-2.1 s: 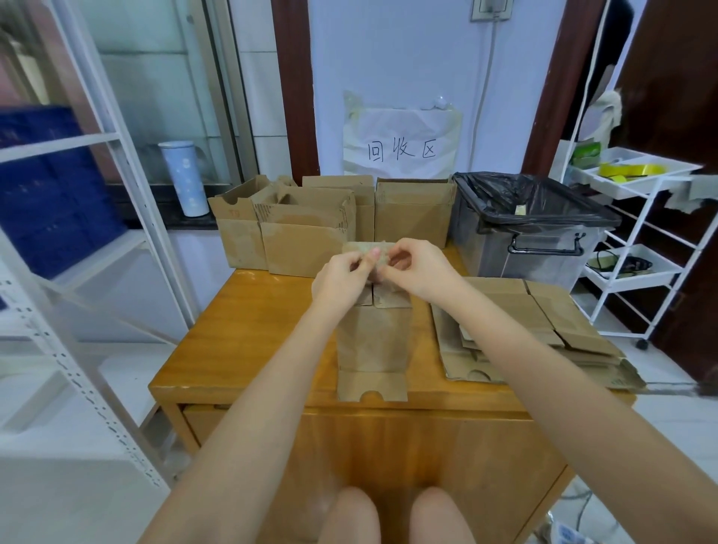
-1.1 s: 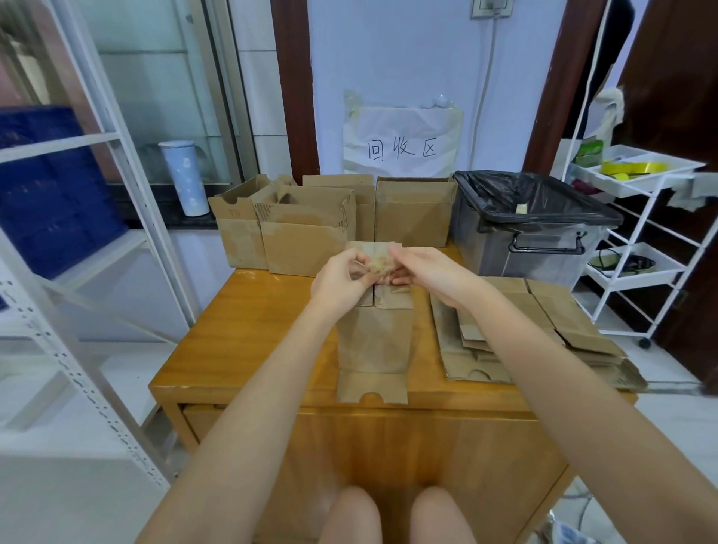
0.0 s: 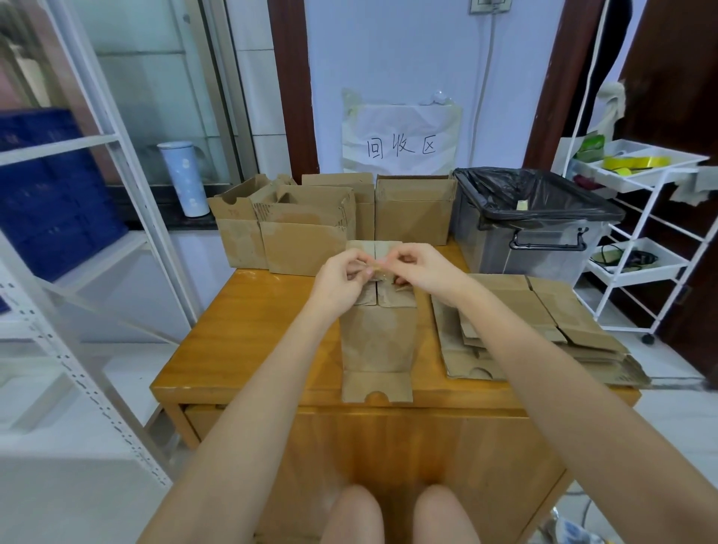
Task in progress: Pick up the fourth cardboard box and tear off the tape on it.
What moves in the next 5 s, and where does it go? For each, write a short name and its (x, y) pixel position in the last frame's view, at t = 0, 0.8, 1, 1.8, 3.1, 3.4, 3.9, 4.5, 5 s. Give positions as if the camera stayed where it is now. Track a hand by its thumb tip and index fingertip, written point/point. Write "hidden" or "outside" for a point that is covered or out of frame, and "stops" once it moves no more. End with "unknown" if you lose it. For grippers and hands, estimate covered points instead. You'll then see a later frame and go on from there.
brown cardboard box: (377, 316) (379, 316) (371, 318) (356, 319) (339, 318) stops
clear yellowish packing tape: (376, 267) (369, 279) (367, 277) (344, 271) (336, 272) (339, 273) (354, 268) (374, 274) (361, 273)
left hand: (370, 271)/(374, 268) (380, 288)/(360, 269) (373, 292)/(354, 273) (332, 275)/(330, 279) (320, 268)/(315, 266) (319, 268)/(314, 268) (323, 267)/(319, 266) stops
right hand: (376, 259)/(379, 270) (369, 281)/(380, 286) (365, 282)/(379, 287) (344, 268)/(354, 278) (335, 259)/(346, 277) (334, 271)/(346, 276) (353, 260)/(359, 268) (358, 258)/(373, 266) (344, 271)/(370, 270)

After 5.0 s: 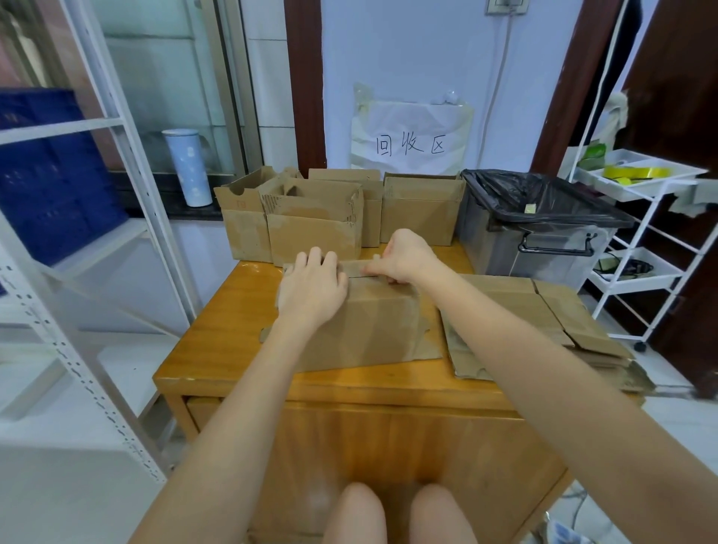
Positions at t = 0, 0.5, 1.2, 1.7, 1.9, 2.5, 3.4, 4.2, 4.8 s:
brown cardboard box: (349, 313) (349, 313) (351, 313) (351, 313) (349, 313) (328, 317) (318, 314) stops
clear yellowish packing tape: (371, 269) (370, 274) (396, 273) (390, 267) (385, 273) (322, 286) stops
left hand: (337, 264)/(330, 263) (337, 265)/(330, 265) (339, 266)/(330, 264) (338, 266)/(331, 265) (337, 266)/(330, 266) (317, 268)/(330, 263) (309, 278)/(332, 281) (299, 279)/(322, 284) (300, 280)/(323, 285)
right hand: (355, 266)/(381, 267) (365, 275)/(380, 267) (392, 271)/(401, 264) (385, 258)/(389, 264) (376, 267)/(398, 268) (399, 267)/(390, 269) (377, 307)/(366, 294) (360, 332)/(352, 315) (358, 331)/(363, 322)

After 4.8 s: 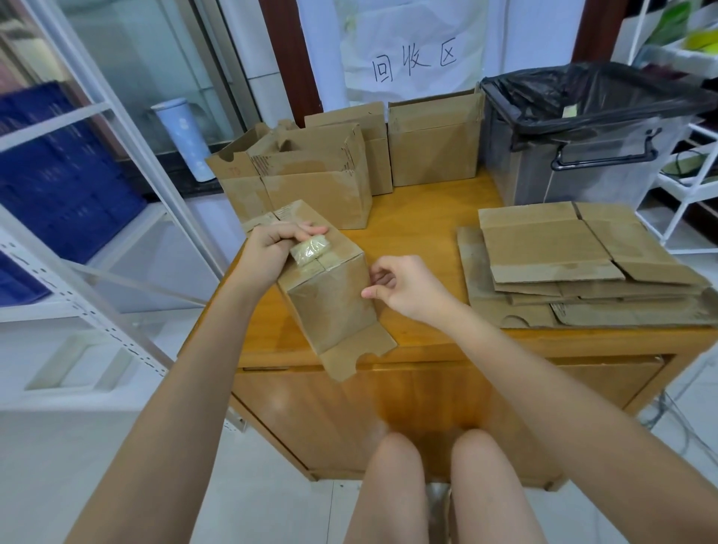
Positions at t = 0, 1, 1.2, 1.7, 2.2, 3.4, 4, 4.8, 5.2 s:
brown cardboard box: (316, 277) (319, 275) (320, 275) (319, 275) (319, 276) (315, 278) (322, 276) (327, 273) (332, 274)
clear yellowish packing tape: (310, 249) (310, 249) (310, 249) (310, 249) (310, 249) (310, 249) (310, 249) (310, 249) (357, 254)
left hand: (293, 245)/(317, 247) (297, 241)/(319, 244) (298, 239)/(320, 244) (301, 240)/(322, 245) (301, 240)/(323, 244) (294, 242)/(316, 248) (298, 243)/(319, 246) (301, 241)/(324, 243) (304, 242)/(331, 244)
right hand: (360, 292)/(365, 281) (370, 263)/(353, 272) (375, 260)/(353, 266) (375, 267)/(360, 266) (373, 271)/(363, 270) (367, 279)/(362, 277) (373, 270)/(368, 276) (381, 267)/(376, 271) (405, 247)/(398, 251)

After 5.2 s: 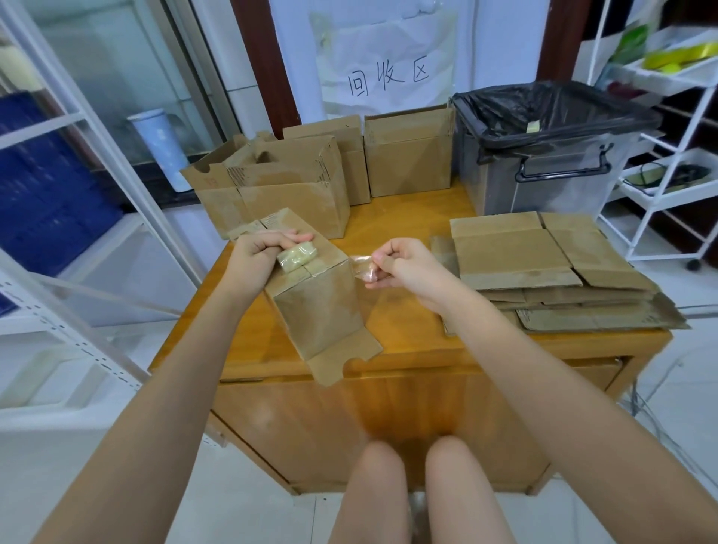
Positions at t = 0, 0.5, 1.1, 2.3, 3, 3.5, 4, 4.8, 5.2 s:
brown cardboard box: (305, 284) (310, 284) (312, 279) (309, 281) (312, 279) (311, 279) (313, 279) (317, 277) (322, 277)
clear yellowish packing tape: (328, 264) (341, 252) (339, 238) (365, 224) (366, 233) (362, 235) (362, 247) (345, 251) (347, 251)
left hand: (277, 252)/(303, 254) (285, 252)/(312, 254) (294, 243)/(322, 244) (352, 218)/(356, 227) (359, 220)/(365, 224) (337, 216)/(344, 203) (326, 244)/(350, 234) (330, 236)/(355, 237) (335, 238)/(359, 233)
right hand: (376, 256)/(369, 260) (391, 229)/(386, 235) (374, 204)/(385, 199) (424, 186)/(428, 184) (382, 233)/(351, 211) (363, 241)/(353, 223) (374, 247)/(364, 237) (368, 246)/(356, 253) (363, 249)/(342, 238)

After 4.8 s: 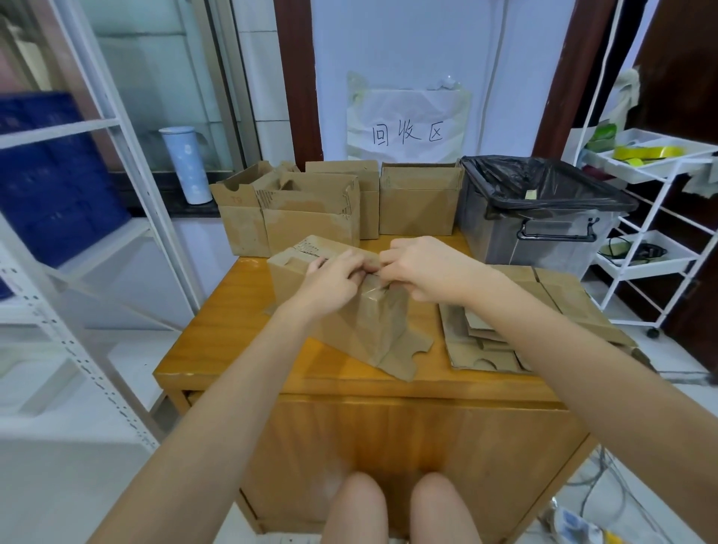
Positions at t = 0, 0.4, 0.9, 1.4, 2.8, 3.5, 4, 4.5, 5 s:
clear yellowish packing tape: (377, 280) (383, 280) (363, 289) hidden (401, 275) (397, 280) stops
left hand: (357, 265)/(379, 269) (361, 268)/(382, 267) (347, 275)/(368, 277) (338, 281)/(363, 281) (349, 267)/(377, 267) (359, 267)/(380, 266) stops
right hand: (393, 279)/(382, 283) (392, 281)/(374, 268) (356, 286)/(360, 295) (366, 291)/(360, 293) (367, 314)/(364, 295) (376, 320)/(380, 311) (368, 300)/(377, 315) (390, 307)/(397, 324) (421, 298)/(428, 306)

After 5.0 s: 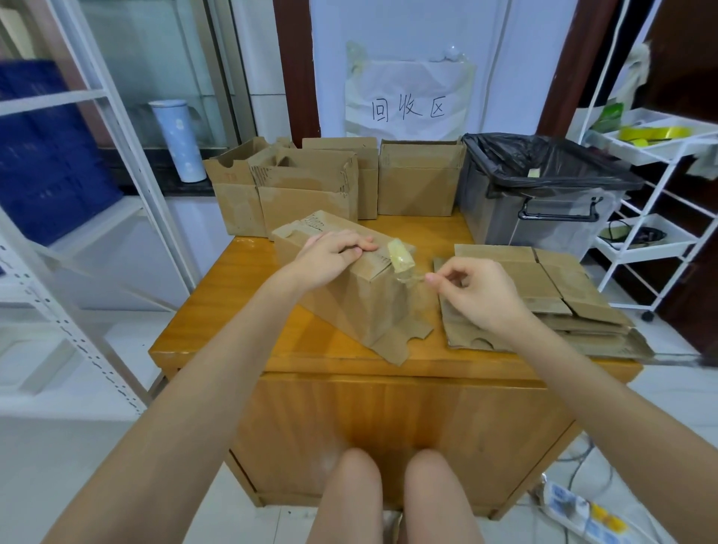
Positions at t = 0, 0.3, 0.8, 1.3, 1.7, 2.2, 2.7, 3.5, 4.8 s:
clear yellowish packing tape: (402, 261) (402, 262) (399, 258) (401, 258) (402, 254) (403, 261) (401, 259) (419, 267) (425, 275)
left hand: (357, 247)/(380, 242) (359, 247)/(382, 242) (359, 246)/(382, 241) (359, 247)/(382, 243) (358, 246)/(382, 242) (358, 246)/(382, 243) (381, 250)/(386, 248) (390, 267)/(382, 246) (389, 264)/(382, 245)
right hand: (422, 276)/(428, 285) (424, 271)/(414, 283) (394, 286)/(394, 264) (405, 255)/(419, 262) (398, 241)/(403, 251) (406, 241)/(418, 251) (399, 244)/(410, 247) (406, 260)/(424, 264) (410, 270)/(413, 270)

